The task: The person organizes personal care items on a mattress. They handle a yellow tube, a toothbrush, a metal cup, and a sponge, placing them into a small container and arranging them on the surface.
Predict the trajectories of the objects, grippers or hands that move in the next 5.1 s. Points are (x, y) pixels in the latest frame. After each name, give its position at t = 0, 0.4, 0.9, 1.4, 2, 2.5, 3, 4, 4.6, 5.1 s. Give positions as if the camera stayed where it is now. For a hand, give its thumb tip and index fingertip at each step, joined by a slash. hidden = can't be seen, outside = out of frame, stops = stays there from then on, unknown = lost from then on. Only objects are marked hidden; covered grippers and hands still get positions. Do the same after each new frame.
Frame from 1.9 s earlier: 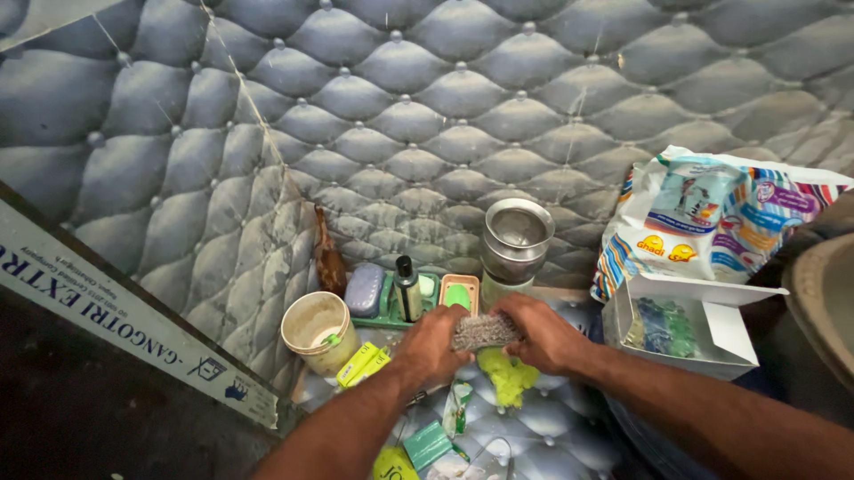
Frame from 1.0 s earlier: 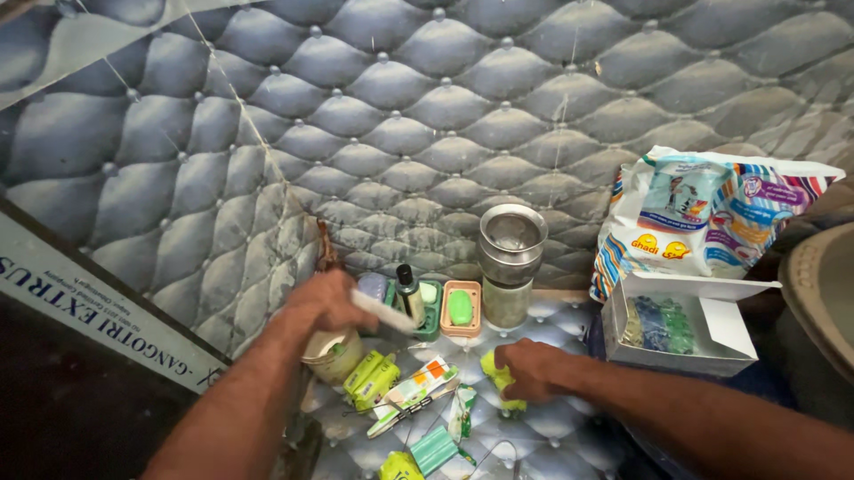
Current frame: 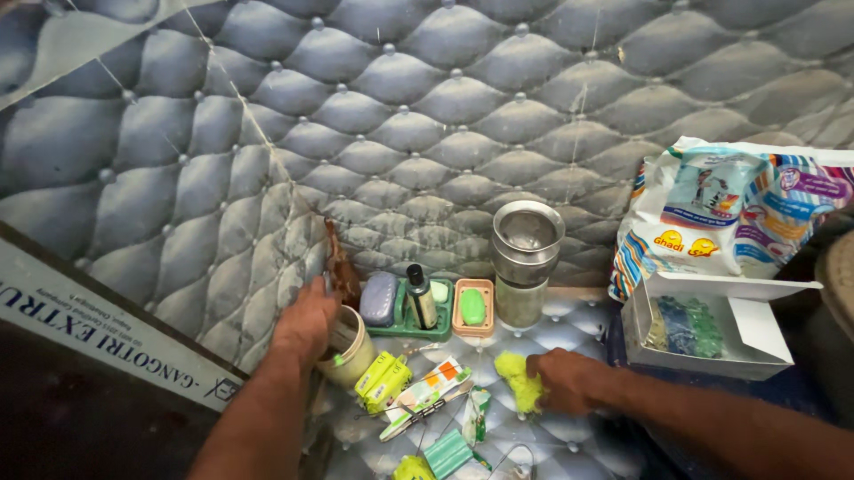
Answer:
yellow-green mesh sponge: (518, 380) (522, 393) (484, 346) (378, 296) (393, 266) (389, 267) (388, 265) (385, 275) stops
crumpled green and white wrapper: (475, 415) (475, 415) (475, 415) (475, 415) (475, 415) (475, 415) (488, 409) (516, 398) (541, 349) (521, 367)
white and orange toothpaste tube: (428, 385) (428, 385) (428, 385) (428, 385) (428, 385) (428, 385) (428, 385) (455, 388) hidden hidden
U-shaped metal tongue cleaner: hidden hidden hidden hidden hidden hidden hidden (486, 345) (546, 423) (546, 423)
left hand: (327, 313)/(334, 303) (321, 324)/(326, 296) (498, 384)/(487, 315) (374, 296)/(375, 289) (382, 267)/(372, 253) (382, 276)/(383, 270) (396, 296)/(391, 282) (436, 393)/(439, 372) (467, 418)/(472, 403) (493, 397)/(473, 375)
right hand: (543, 406)/(533, 376) (539, 414)/(519, 397) (491, 364)/(476, 332) (503, 368)/(511, 349) (506, 382)/(511, 371) (500, 380)/(505, 371) (474, 402)/(457, 383) (516, 401)/(512, 372) (550, 361)/(539, 344) (527, 353)/(523, 343)

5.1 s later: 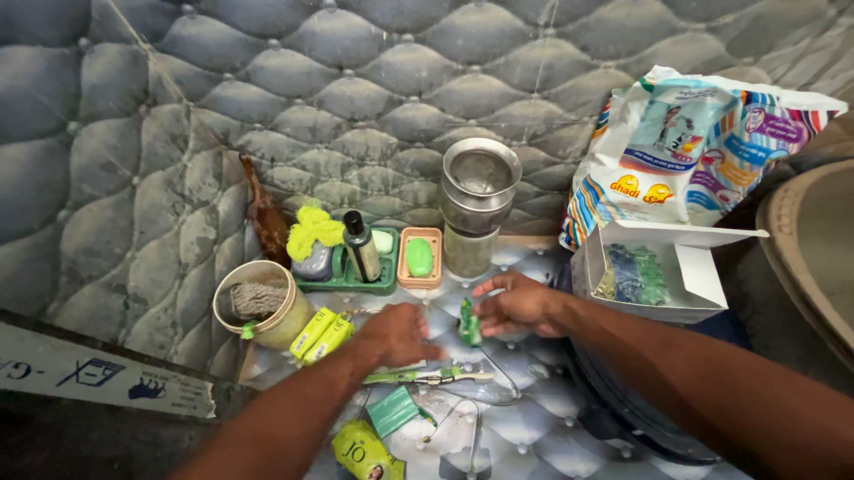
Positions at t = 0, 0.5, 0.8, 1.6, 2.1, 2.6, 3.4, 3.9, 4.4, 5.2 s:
crumpled green and white wrapper: (468, 323) (458, 319) (445, 322) (446, 319) (450, 317) (448, 316) (447, 316) (444, 318) (450, 313) (451, 326)
left hand: (440, 361)/(418, 338) (446, 332)/(439, 321) (435, 329)/(429, 321) (434, 325)/(431, 313) (433, 322)/(434, 313) (435, 325)/(432, 315) (435, 326)/(432, 320) (431, 319)/(431, 318) (435, 298)/(436, 299) (450, 340)/(440, 323)
right hand: (477, 312)/(473, 300) (521, 376)/(525, 352) (527, 375)/(511, 345) (495, 352)/(486, 347) (482, 321)/(474, 315) (457, 315)/(458, 315) (463, 317)/(462, 319) (455, 317)/(462, 315) (462, 313)/(466, 302) (464, 317)/(462, 319)

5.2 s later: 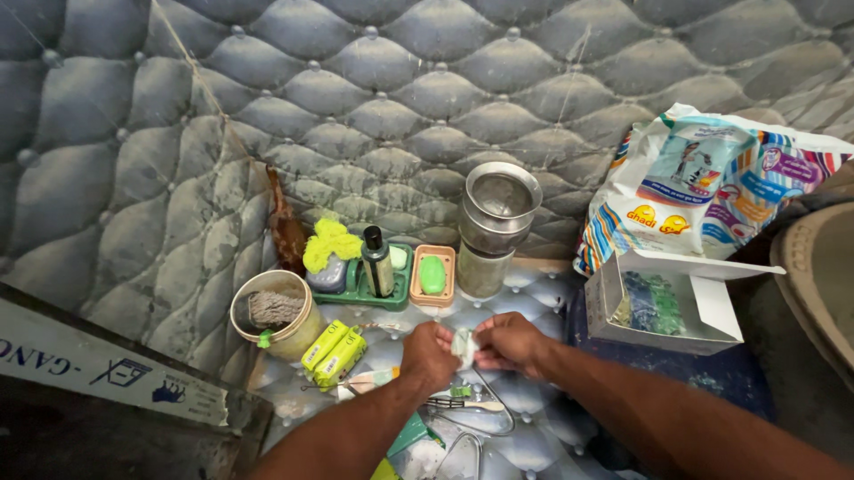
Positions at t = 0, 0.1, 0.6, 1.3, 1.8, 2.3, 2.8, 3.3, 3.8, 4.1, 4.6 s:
crumpled green and white wrapper: (464, 347) (465, 353) (462, 347) (483, 315) (485, 334) (485, 334) (485, 334) hidden hidden hidden hidden
empty yellow Jo soap wrapper: (384, 471) (384, 471) (384, 471) (384, 471) (384, 471) (384, 471) outside (448, 337) (451, 342) (455, 335) (451, 331)
white and orange toothpaste tube: (372, 381) (372, 381) (372, 381) (372, 381) (392, 394) (410, 384) (422, 378) (393, 394) stops
left hand: (461, 361)/(451, 343) (456, 356)/(453, 342) (457, 349)/(445, 333) (365, 352)/(368, 343) (369, 394)/(370, 373) (407, 401)/(410, 387) (403, 391)/(406, 378) (438, 329)/(440, 342) (441, 330)/(434, 333) (432, 311)/(442, 320) (425, 291)/(433, 306)
right hand: (475, 338)/(474, 340) (472, 358)/(473, 343) (462, 369)/(453, 342) (488, 326)/(488, 304) (476, 380)/(459, 346) (456, 392)/(452, 367) outside/(413, 479) (485, 335)/(469, 338) (479, 329)/(467, 333) (483, 333)/(469, 332) (467, 332)/(462, 337)

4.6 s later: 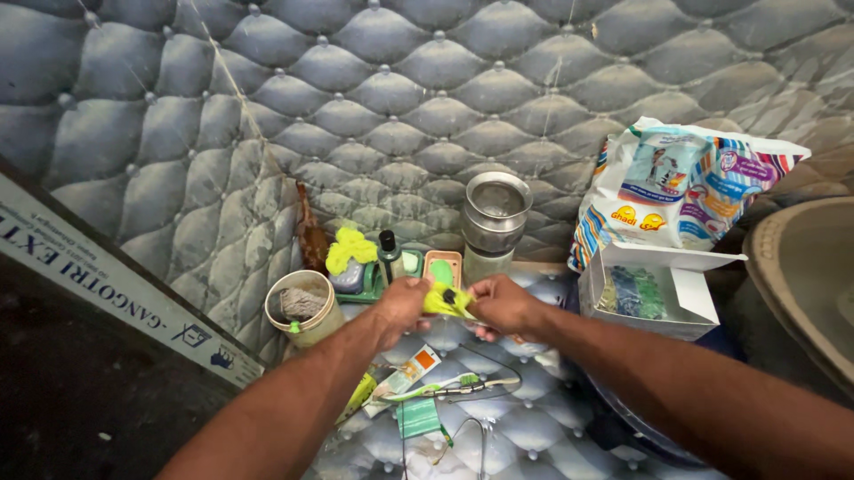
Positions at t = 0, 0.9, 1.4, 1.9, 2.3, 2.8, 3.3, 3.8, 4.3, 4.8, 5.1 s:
crumpled green and white wrapper: hidden (483, 309) (458, 303) (455, 294) (459, 279) hidden hidden hidden hidden hidden hidden
empty yellow Jo soap wrapper: (448, 301) (423, 297) (427, 293) (429, 294) (431, 285) (430, 278) (430, 275) (432, 278) (424, 269) (422, 270) (430, 271)
left hand: (430, 276)/(437, 290) (412, 293)/(413, 306) (414, 288)/(422, 300) (416, 283)/(423, 295) (435, 278)/(439, 288) (456, 300)/(446, 284) (452, 297)/(444, 284) (455, 302)/(448, 289) (448, 284)/(413, 261) (433, 276)/(407, 260) (445, 282)/(436, 277)
right hand: (464, 308)/(460, 312) (493, 318)/(482, 314) (456, 295)/(448, 301) (460, 294)/(463, 287) (464, 288)/(463, 277) (465, 282)/(464, 282) (464, 290)/(463, 285) (454, 294)/(457, 291) (454, 283)/(454, 284) (448, 309)/(443, 279) (445, 301)/(447, 284)

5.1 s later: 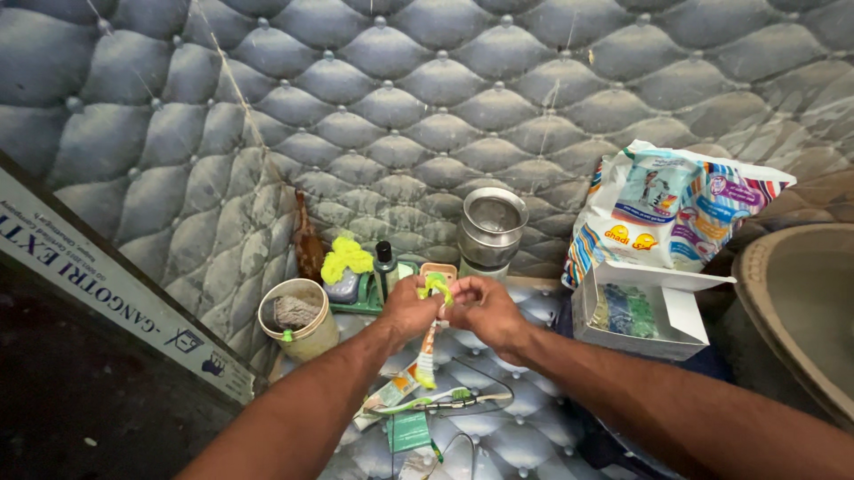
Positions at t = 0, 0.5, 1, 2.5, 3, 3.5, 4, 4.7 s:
empty yellow Jo soap wrapper: (435, 287) (447, 291) (456, 287) (494, 278) (461, 270) (445, 275) (467, 276) (465, 282)
left hand: (444, 296)/(435, 290) (448, 294)/(443, 286) (453, 300)/(448, 279) (477, 289)/(471, 285) (458, 284)/(444, 273) (450, 277)/(433, 261) (464, 284)/(454, 257) (458, 265)/(446, 280)
right hand: (444, 315)/(447, 298) (445, 314)/(433, 280) (454, 299)/(445, 282) (467, 285)/(458, 283) (467, 282)/(456, 274) (456, 284)/(455, 279) (455, 293)/(446, 274) (459, 295)/(450, 281)

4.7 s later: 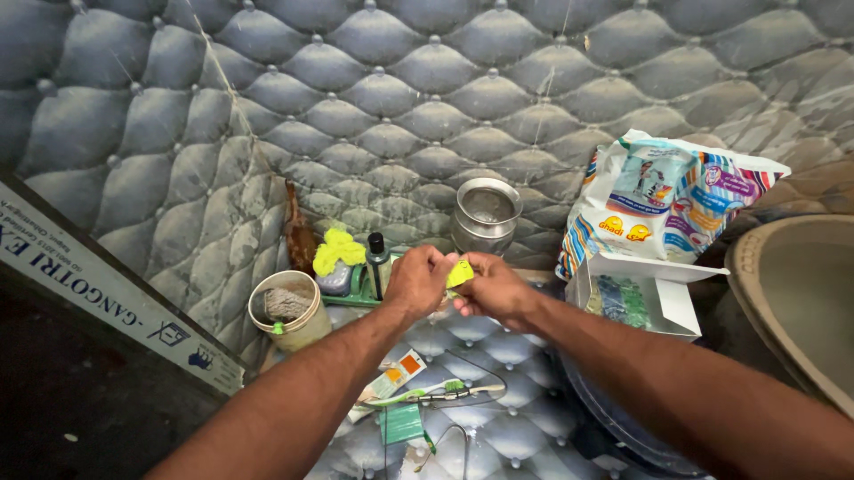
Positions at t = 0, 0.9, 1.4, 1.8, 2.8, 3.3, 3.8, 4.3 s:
empty yellow Jo soap wrapper: (460, 273) (495, 305) (495, 305) (495, 305) hidden hidden hidden hidden
yellow packaged soap bar: hidden hidden hidden (337, 387) (467, 312) (460, 297) (440, 288) (431, 302)
yellow packaged soap bar: hidden (353, 390) (352, 389) (352, 388) (482, 294) (484, 285) (468, 282) (460, 301)
green toothbrush: (414, 393) (414, 393) (427, 379) (441, 375) (461, 384) stops
orange and white toothbrush: hidden hidden hidden (375, 357) (414, 257) (446, 241) (448, 249) hidden
left hand: (453, 256)/(441, 271) (390, 369)/(386, 350) (346, 392)/(351, 367) (372, 370)/(365, 347) (440, 270)/(433, 271) (470, 287)/(463, 298) (437, 305)/(435, 283) (440, 328)/(435, 300)
right hand: (454, 287)/(445, 273) (467, 356)/(455, 338) (474, 369)/(469, 366) (472, 356)/(473, 344) (474, 303)/(456, 297) (468, 283)/(452, 285) (460, 302)/(461, 295) (451, 326)/(448, 309)

